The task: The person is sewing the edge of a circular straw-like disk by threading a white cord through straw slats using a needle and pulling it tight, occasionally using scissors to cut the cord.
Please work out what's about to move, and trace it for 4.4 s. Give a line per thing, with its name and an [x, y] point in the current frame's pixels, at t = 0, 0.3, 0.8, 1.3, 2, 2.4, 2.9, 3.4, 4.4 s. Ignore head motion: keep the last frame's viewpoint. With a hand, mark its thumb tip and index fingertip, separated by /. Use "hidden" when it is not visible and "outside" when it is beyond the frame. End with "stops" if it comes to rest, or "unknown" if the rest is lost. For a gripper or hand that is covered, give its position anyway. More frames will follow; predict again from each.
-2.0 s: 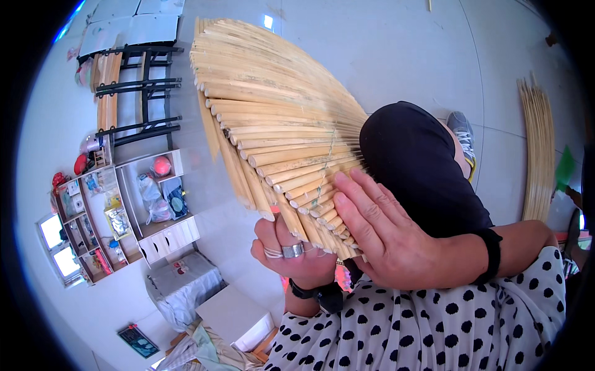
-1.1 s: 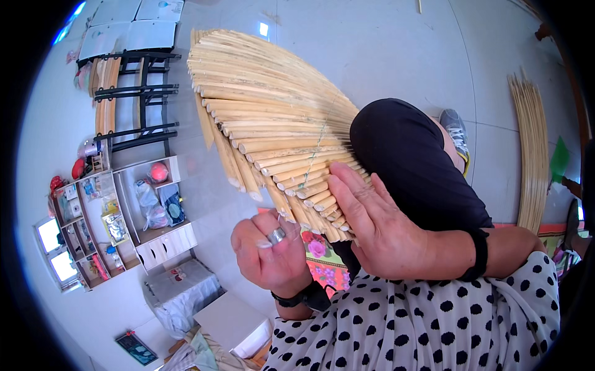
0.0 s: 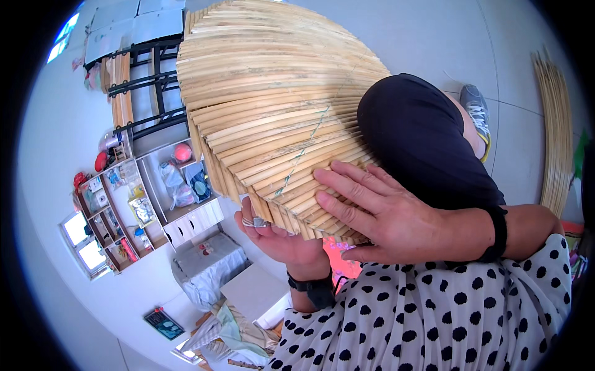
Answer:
round straw disk: [284, 111] [283, 122] [282, 136] [294, 129] [321, 96] [320, 91] [335, 84] [329, 95] [338, 99]
needle with white cord: [247, 223] [250, 234] [257, 236] [280, 200] [281, 168] [291, 193] [306, 217] [305, 191] [381, 142]
left hand: [238, 217]/[245, 185] [238, 227]/[246, 191] [242, 221]/[260, 234] [258, 183]/[278, 212] [283, 170]/[307, 193] [290, 190]/[311, 208] [304, 220]/[324, 234] [288, 201]/[296, 193] [278, 186]/[277, 183]
right hand: [354, 249]/[323, 194] [354, 257]/[321, 205] [359, 262]/[331, 201] [374, 231]/[364, 164] [409, 204]/[405, 144] [410, 195]/[416, 145] [426, 184]/[437, 139] [419, 186]/[422, 141] [420, 175]/[426, 129]

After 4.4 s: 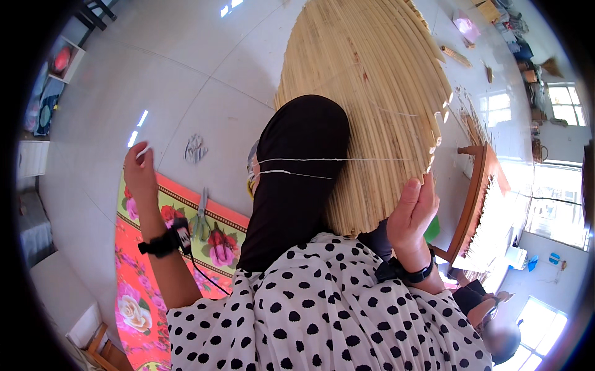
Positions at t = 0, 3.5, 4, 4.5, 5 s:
needle with white cord: [288, 160] hidden [393, 165] [398, 163] hidden

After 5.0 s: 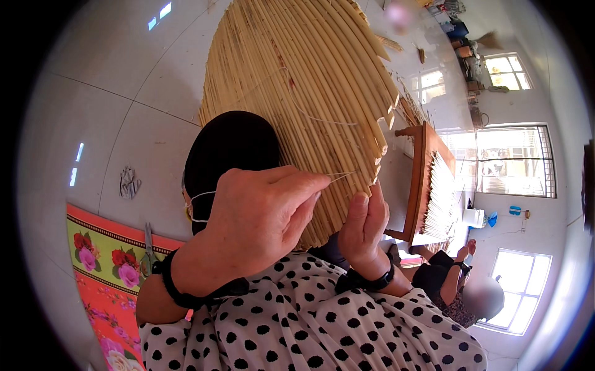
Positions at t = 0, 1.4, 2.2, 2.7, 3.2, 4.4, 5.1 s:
round straw disk: [299, 109] [302, 110] [301, 111] [301, 112] [293, 102] [262, 92] [252, 91]
needle with white cord: hidden [339, 176] [340, 177] [340, 177] [322, 181] [235, 222] [230, 224]
right hand: [355, 191]/[358, 162] [352, 193]/[361, 160] [353, 194]/[360, 162] [352, 196]/[362, 163] [327, 202]/[339, 160] [276, 247]/[295, 179] [268, 255]/[290, 177]

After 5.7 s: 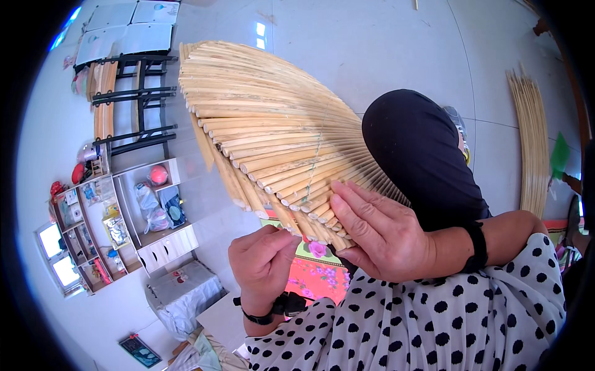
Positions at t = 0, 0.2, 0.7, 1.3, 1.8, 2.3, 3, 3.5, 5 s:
round straw disk: [282, 137] [283, 136] [285, 136] [291, 140] [288, 144] [282, 139] [273, 134] [275, 120] [260, 73]
needle with white cord: [302, 237] [303, 236] hidden hidden [300, 251] [308, 248] [311, 217] [288, 196] [237, 173]
left hand: [299, 238]/[293, 237] [299, 235]/[294, 234] [298, 236]/[294, 233] [289, 234]/[282, 239] [289, 238]/[281, 245] [305, 232]/[297, 239] [278, 214]/[259, 199] [223, 113]/[197, 75] [194, 116]/[193, 111]
right hand: [344, 251]/[339, 195] [347, 252]/[338, 195] [344, 252]/[335, 196] [366, 236]/[349, 197] [355, 246]/[341, 200] [343, 245]/[341, 203] [349, 221]/[340, 179] [338, 121]/[306, 98] [387, 98]/[355, 72]

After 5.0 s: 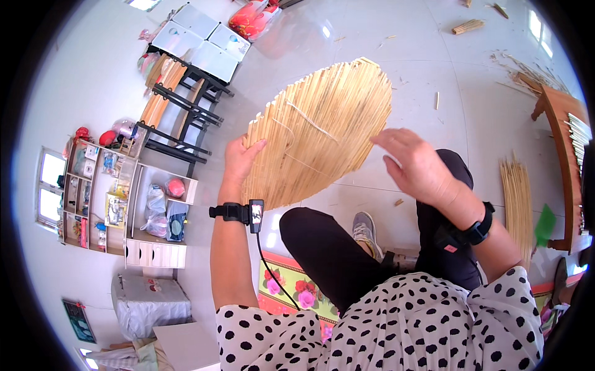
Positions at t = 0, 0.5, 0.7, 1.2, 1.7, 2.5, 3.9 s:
round straw disk: [318, 132] [327, 113] [349, 119] [380, 151] [371, 158] [370, 152] [375, 160]
needle with white cord: [311, 167] [319, 141] [333, 133] [363, 153] [388, 169] [403, 170] hidden
left hand: [265, 141]/[263, 138] [284, 124]/[279, 125] [316, 133]/[310, 136] [412, 214]/[386, 169] [420, 246]/[405, 204] [420, 252]/[411, 213] [347, 298]/[347, 300]
right hand: [392, 156]/[379, 139] [352, 156]/[343, 147] [351, 143]/[344, 131] [386, 168]/[397, 151] [401, 181]/[417, 181] [402, 180]/[422, 194] [412, 169]/[434, 187]

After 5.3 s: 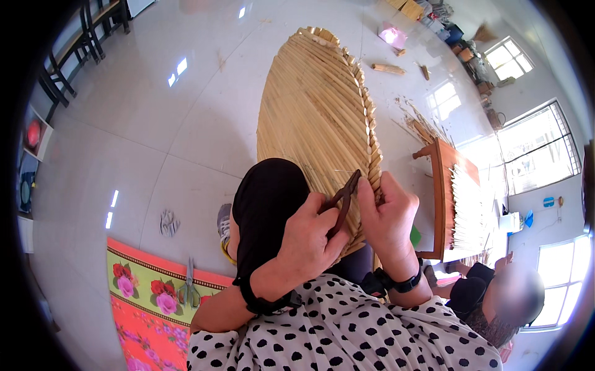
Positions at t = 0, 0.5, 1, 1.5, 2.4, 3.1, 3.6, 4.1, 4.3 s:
round straw disk: [319, 134] [315, 137] [316, 148] [314, 146] [314, 137] [325, 146] [323, 143] [331, 136] [336, 136]
needle with white cord: [342, 172] [334, 180] [286, 207] [297, 206] [320, 165] [250, 208] [330, 189] [352, 182] [355, 183]
dark brown pliers: [342, 199] [326, 205] [194, 250] [209, 302] [209, 302] [209, 302] hidden hidden hidden
left hand: [341, 229]/[335, 224] [327, 231]/[319, 230] [200, 269]/[198, 271] [197, 275]/[190, 271] [306, 159]/[314, 163] [66, 249]/[70, 248] [330, 195]/[326, 192] [331, 160]/[329, 181] [340, 165]/[332, 184]

